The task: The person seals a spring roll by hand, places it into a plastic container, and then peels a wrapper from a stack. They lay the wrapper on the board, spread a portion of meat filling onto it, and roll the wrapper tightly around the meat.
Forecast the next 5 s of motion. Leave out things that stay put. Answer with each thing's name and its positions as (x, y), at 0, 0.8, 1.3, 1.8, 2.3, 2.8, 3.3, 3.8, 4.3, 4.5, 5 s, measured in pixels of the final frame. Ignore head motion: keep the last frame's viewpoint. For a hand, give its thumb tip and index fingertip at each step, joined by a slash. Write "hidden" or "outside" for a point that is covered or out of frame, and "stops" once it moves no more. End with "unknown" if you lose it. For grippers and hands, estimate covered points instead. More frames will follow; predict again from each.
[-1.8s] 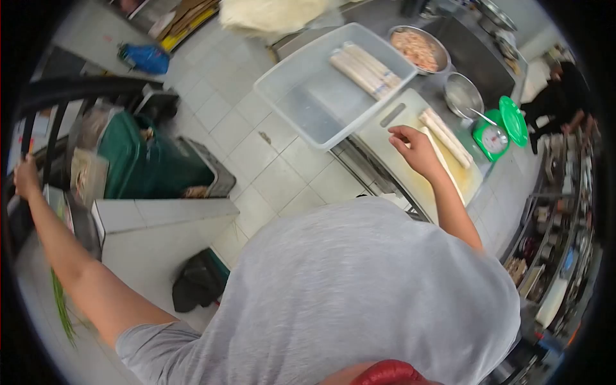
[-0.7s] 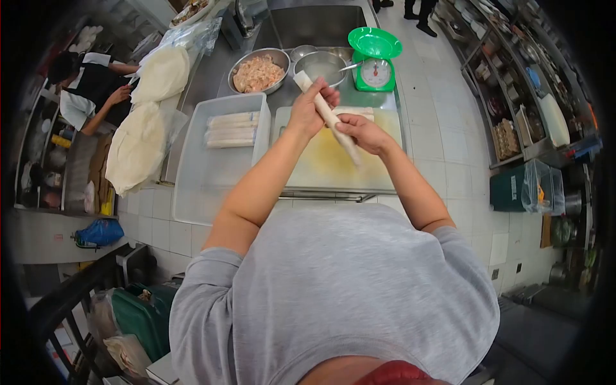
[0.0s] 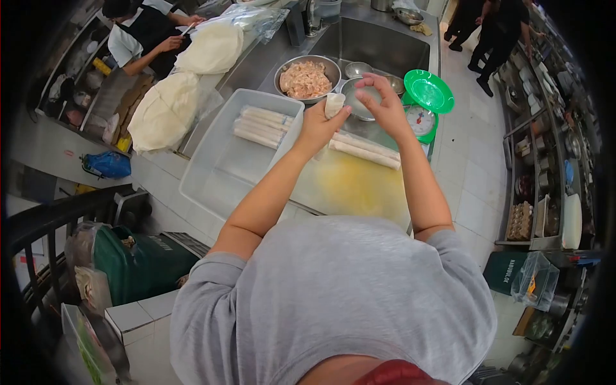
long white spring roll: (333, 106) (326, 96) (311, 135) (299, 139) (304, 144) (318, 143) (312, 156) (303, 151) (305, 165) (300, 167) (297, 170)
left hand: (349, 110)/(345, 111) (353, 98)/(343, 95) (351, 116)/(343, 120) (344, 128)/(335, 130) (357, 127)/(345, 133) (362, 118)/(354, 111) (365, 130)/(353, 124) (357, 129)/(349, 128) (355, 146)/(348, 147) (354, 150)/(347, 148) (350, 152)/(346, 154)
right hand: (356, 97)/(358, 92) (320, 125)/(332, 98) (376, 107)/(338, 106) (374, 114)/(334, 108) (341, 126)/(337, 113) (337, 150)/(333, 113) (347, 157)/(340, 123) (352, 138)/(337, 118) (349, 150)/(340, 133) (335, 155)/(332, 136) (366, 139)/(332, 131)

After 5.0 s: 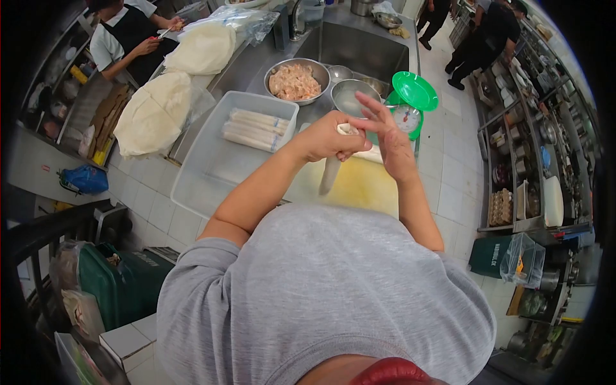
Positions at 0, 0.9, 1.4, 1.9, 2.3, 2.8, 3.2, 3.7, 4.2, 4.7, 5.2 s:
long white spring roll: (334, 161) (364, 144) (375, 149) (331, 121) (339, 151) (347, 143) (344, 177) (341, 175) (366, 134) (356, 138) (359, 144)
left hand: (369, 145)/(363, 148) (378, 103)/(377, 119) (329, 99)/(331, 76) (357, 125)/(348, 129) (362, 131)/(355, 132) (367, 142)/(356, 143) (378, 159)/(370, 161) (375, 168)/(371, 167) (389, 139)/(381, 137) (332, 113)/(333, 115) (334, 145)/(333, 132)
right hand: (391, 131)/(354, 125) (361, 161)/(358, 136) (386, 140)/(366, 141) (356, 148)/(352, 146) (344, 166)/(348, 135) (363, 146)/(356, 134) (401, 153)/(364, 145) (376, 170)/(361, 159) (387, 138)/(377, 129) (381, 158)/(380, 147) (388, 159)/(389, 148)

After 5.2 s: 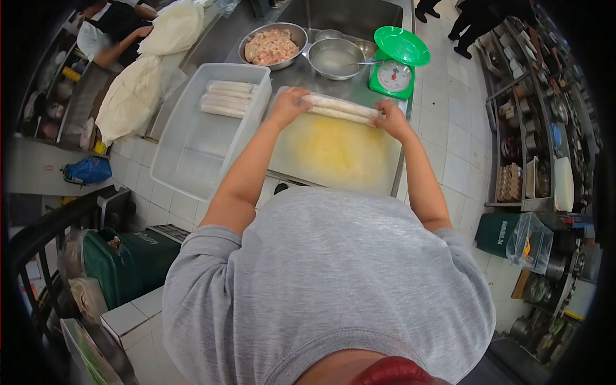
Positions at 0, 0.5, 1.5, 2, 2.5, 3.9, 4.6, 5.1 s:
clear plastic sheet with blue print: hidden hidden outside outside (183, 1) outside outside outside
left hand: (311, 107)/(308, 93) (340, 114)/(341, 97) (209, 7)/(197, 8) outside (209, 0)/(173, 0) outside outside outside
right hand: (373, 119)/(374, 108) (379, 120)/(387, 112) (374, 138)/(385, 127) (377, 175)/(391, 169) (385, 170)/(399, 165) (399, 183)/(414, 180) (381, 181)/(396, 172) (356, 140)/(374, 121)

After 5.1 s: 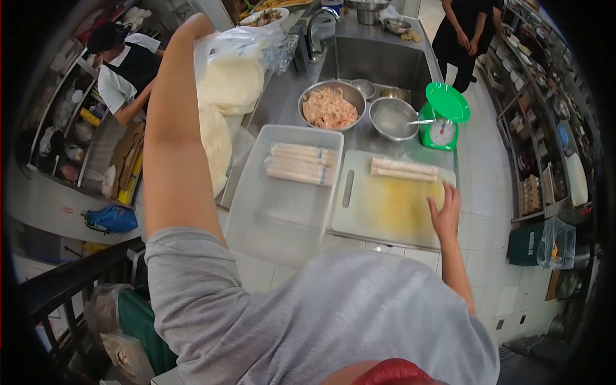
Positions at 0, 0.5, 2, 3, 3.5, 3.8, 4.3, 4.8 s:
long white spring roll: (405, 166) (402, 164) (452, 193) (428, 186) (400, 205) (401, 199) (397, 222) (404, 224)
long white spring roll: (404, 174) (401, 174) (451, 206) (460, 215) stops
long white spring roll: (406, 163) (402, 160) (452, 187) (452, 193) stops
clear plastic sheet with blue print: (234, 48) (224, 79) (401, 188) (393, 199) (399, 215) (392, 215) (395, 216) (400, 216)
left hand: (212, 28)/(204, 28) (169, 59)/(164, 72) (389, 197)/(373, 182) (412, 240)/(411, 231) (365, 234)/(345, 237) (350, 236)/(346, 240) (352, 241)/(352, 244) (352, 243)/(352, 245)
right hand: (431, 200)/(445, 182) (411, 183)/(412, 164) (454, 197)/(457, 192) (436, 196)/(436, 186) (409, 210)/(406, 200) (410, 207)/(408, 197) (415, 234)/(419, 217) (431, 247)/(431, 245)

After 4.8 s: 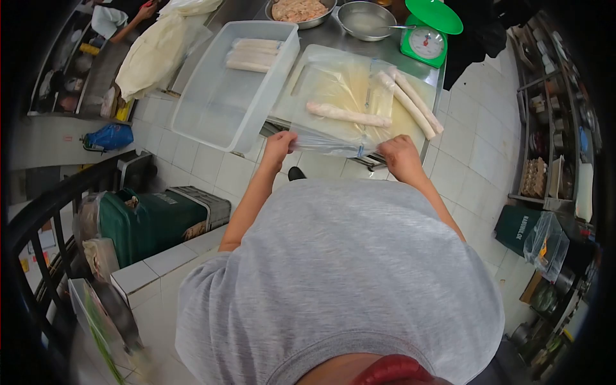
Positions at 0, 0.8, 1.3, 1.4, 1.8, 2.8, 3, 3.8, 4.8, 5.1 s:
long white spring roll: (348, 116) (349, 128) (344, 126) (342, 126) (340, 125) (348, 122) (350, 122) (352, 125) (341, 125) (339, 126)
long white spring roll: (408, 105) (408, 105) (408, 105) (408, 105) (408, 105) (408, 105) (408, 105) (404, 103) (344, 118) (339, 118)
clear plastic sheet with blue print: (344, 106) (344, 112) (344, 112) (344, 112) (344, 112) (350, 92) (351, 92) (353, 100) (345, 100) (347, 99)
left hand: (293, 132)/(295, 136) (313, 126)/(319, 114) (307, 128)/(311, 113) (298, 134)/(299, 114) (295, 141)/(303, 131) (336, 127)/(333, 112) (332, 130)/(330, 114) (344, 117)/(335, 118) (333, 115)/(337, 109) (316, 117)/(319, 112)
right hand: (381, 152)/(381, 150) (383, 139)/(383, 128) (378, 140)/(379, 128) (381, 143)/(381, 128) (390, 164)/(380, 132) (365, 129)/(368, 117) (377, 132)/(375, 120) (408, 114)/(416, 110) (362, 121)/(360, 113) (363, 140)/(361, 115)

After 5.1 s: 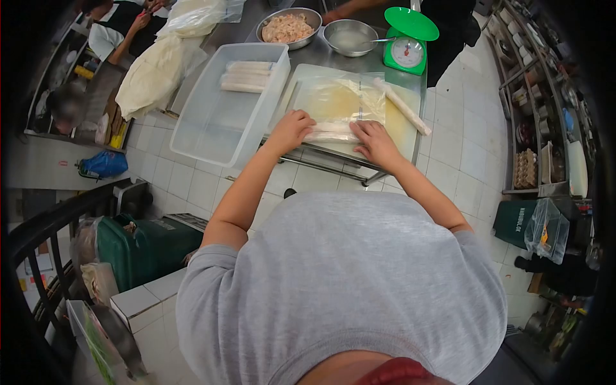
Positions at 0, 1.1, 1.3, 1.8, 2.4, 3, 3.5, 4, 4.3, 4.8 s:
long white spring roll: (333, 137) (352, 127) (350, 128) (341, 128) (341, 128) (339, 110) (341, 112) (335, 111) (232, 80) (237, 98)
long white spring roll: (333, 128) (353, 118) (351, 121) (340, 120) (340, 121) (340, 104) (342, 107) (336, 106) (233, 75) (239, 93)
long white spring roll: (404, 108) (404, 108) (400, 97) (334, 99) (340, 111) (341, 97) (342, 100) (327, 99) (212, 71) (224, 89)
clear plastic sheet with blue print: (339, 111) (353, 105) (350, 109) (342, 113) (343, 108) (341, 99) (342, 107) (336, 106) (233, 75) (238, 93)
left hand: (311, 130)/(313, 125) (334, 112)/(326, 113) (332, 113)/(323, 116) (296, 85)/(307, 90) (327, 131)/(324, 109) (325, 89)/(317, 78) (325, 98)/(323, 96) (316, 120)/(323, 99) (223, 89)/(230, 62) (218, 102)/(223, 91)
right hand: (357, 149)/(353, 124) (378, 105)/(385, 100) (406, 109)/(412, 105) (352, 103)/(350, 97) (357, 135)/(356, 111) (361, 93)/(367, 89) (366, 101)/(364, 95) (348, 117)/(339, 96) (246, 87)/(242, 68) (257, 100)/(258, 95)

